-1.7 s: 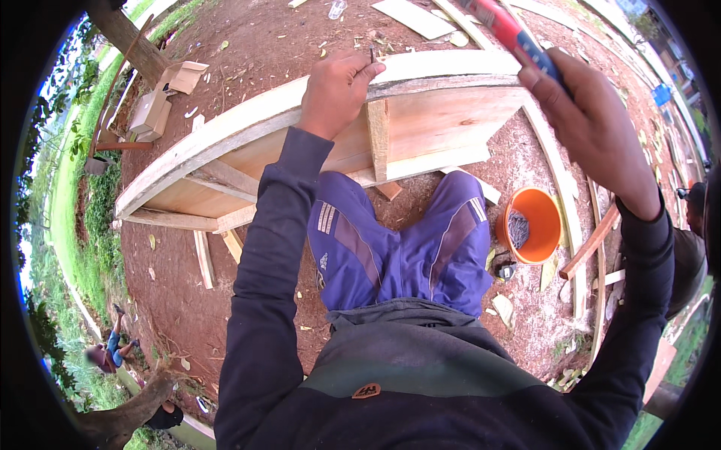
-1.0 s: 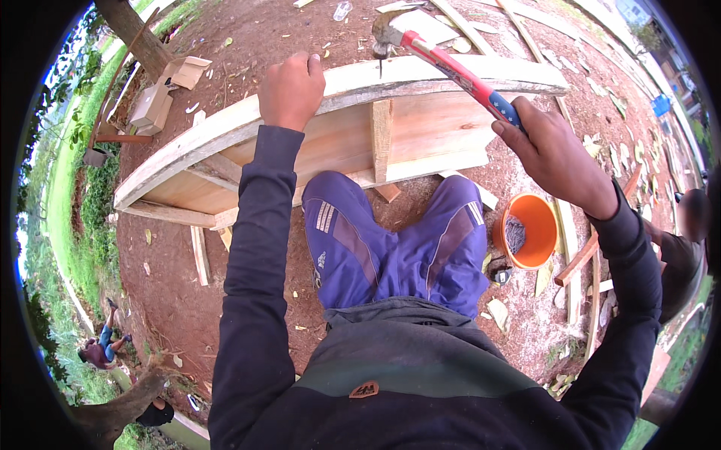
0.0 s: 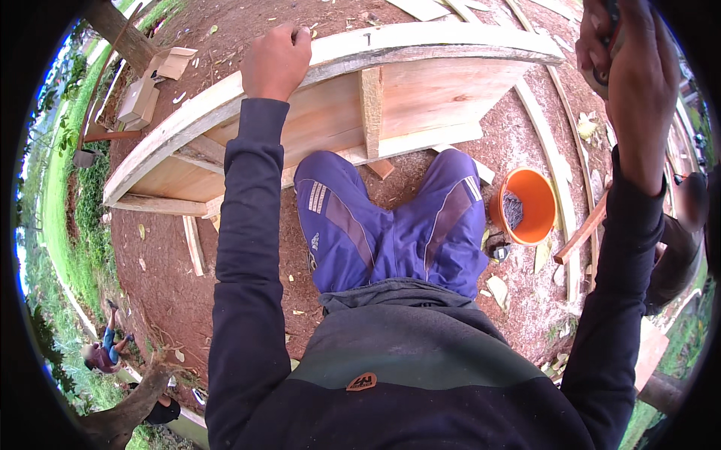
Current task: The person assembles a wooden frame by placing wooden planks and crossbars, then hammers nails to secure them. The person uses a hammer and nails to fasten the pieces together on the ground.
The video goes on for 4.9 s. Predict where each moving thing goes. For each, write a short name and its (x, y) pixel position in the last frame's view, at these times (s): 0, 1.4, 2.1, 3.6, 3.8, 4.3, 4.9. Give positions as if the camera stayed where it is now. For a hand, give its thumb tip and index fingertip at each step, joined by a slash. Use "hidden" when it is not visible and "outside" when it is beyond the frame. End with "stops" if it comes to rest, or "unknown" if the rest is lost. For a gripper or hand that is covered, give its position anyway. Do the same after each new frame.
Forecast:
claw hammer with red and blue handle: (606, 22) (445, 85) (471, 290) hidden hidden hidden hidden
wooden frame with plywood panel: (332, 107) (333, 109) (366, 100) (282, 0) (276, 12) (326, 71) (324, 107)
left hand: (306, 31)/(294, 38) (305, 30)/(293, 35) (414, 46)/(419, 25) unknown
right hand: (569, 13)/(559, 29) (469, 150)/(484, 155) (479, 294)/(486, 289) (529, 12)/outside outside (501, 37)/outside (364, 66)/(373, 40)

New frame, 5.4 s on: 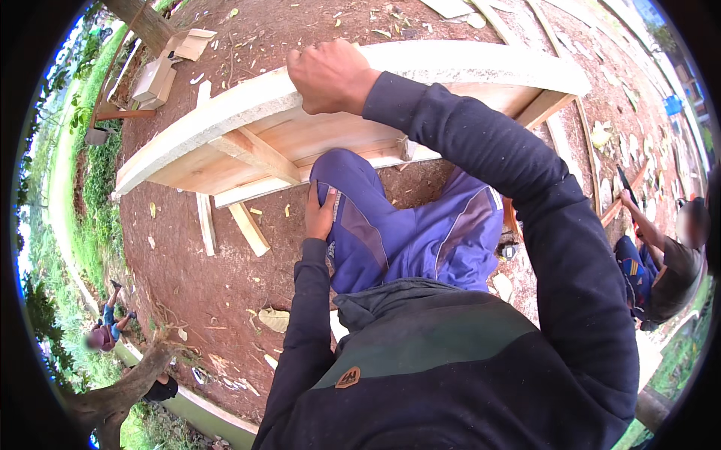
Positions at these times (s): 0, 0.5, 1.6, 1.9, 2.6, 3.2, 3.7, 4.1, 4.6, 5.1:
wooden frame with plywood panel: (344, 126) (328, 125) (357, 104) (361, 103) (358, 103) (353, 107) (355, 108) (338, 109) (341, 105) (345, 106)
small bunch of nails: hidden hidden (333, 244) (333, 244) (335, 241) (323, 246) (280, 294) (271, 277) (272, 280) (277, 288)
left hand: (333, 189)/(316, 180) (308, 220)/(307, 218) (328, 252)/(329, 250) (326, 253)/(322, 251) (333, 244)/(333, 244) (329, 243)/(327, 244) (284, 286)/(284, 291) (265, 277)/(267, 274) (267, 280)/(268, 277) (304, 283)/(307, 281)
right hand: (317, 85)/(315, 73) (313, 85)/(316, 29) (519, 26)/(512, 17) (525, 38)/(517, 30) (524, 42)/(517, 33) (524, 43)/(521, 33) (525, 44)/(520, 34) stops

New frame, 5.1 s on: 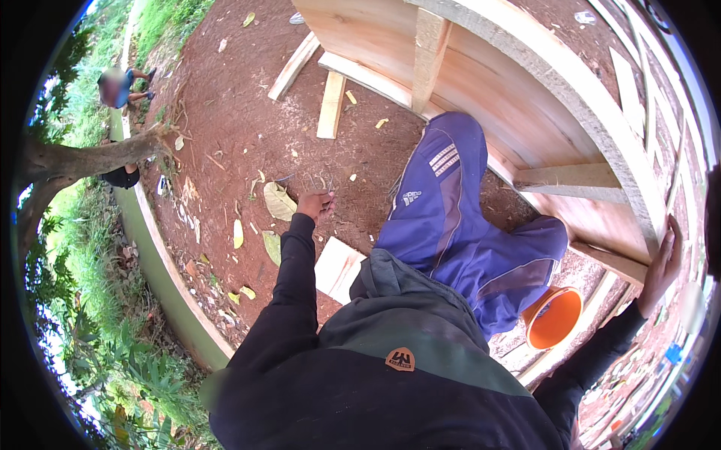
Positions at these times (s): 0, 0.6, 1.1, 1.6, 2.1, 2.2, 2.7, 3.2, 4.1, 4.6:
claw hammer with red and blue handle: hidden hidden hidden hidden hidden hidden hidden (435, 314) (475, 335) (575, 336)
wooden frame with plywood panel: (518, 101) (539, 124) stops
steel nail: (330, 193) (481, 220) (477, 261) (486, 240) (494, 247) (495, 247) (492, 250) (540, 145) (650, 144) (649, 145)
left hand: (330, 195)/(333, 195) (480, 215)/(487, 210) (481, 258)/(485, 257) (474, 257)/(493, 236) (486, 246)/(484, 253) (487, 246)/(487, 256) (486, 260)/(482, 259) (541, 154)/(535, 151) (647, 156)/(638, 147) (647, 156)/(636, 148)
right hand: (672, 233)/(673, 217) (592, 234)/(598, 227) (490, 251)/(489, 246) (482, 252)/(481, 248) (505, 251)/(508, 246) (506, 253)/(510, 249) (521, 268)/(521, 270) (458, 307)/(455, 314) (464, 336)/(460, 336) (541, 365)/(542, 348)

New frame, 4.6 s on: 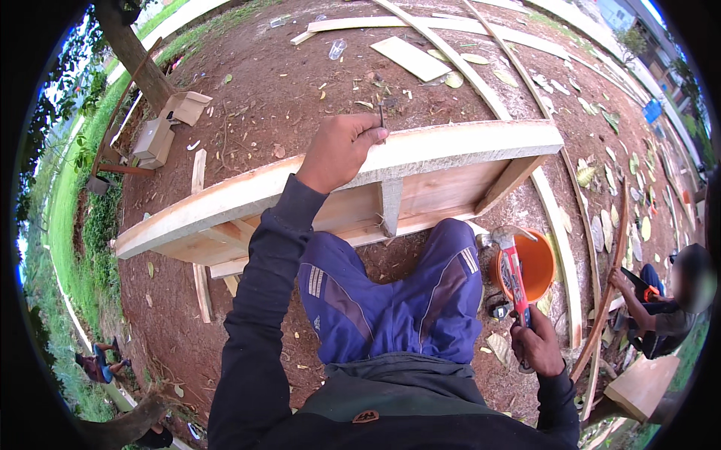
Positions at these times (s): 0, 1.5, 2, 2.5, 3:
claw hammer with red and blue handle: (516, 281) (470, 87) (458, 127) (466, 123) (479, 90)
left hand: (384, 132)/(379, 135) (385, 136)/(381, 131) (389, 136)/(386, 131) (320, 128)/(318, 126) (316, 131)/(313, 127)
right hand: (519, 325)/(510, 314) (523, 159)/(538, 172) (513, 182)/(529, 188) (524, 183)/(544, 180) (540, 159)/(551, 177)

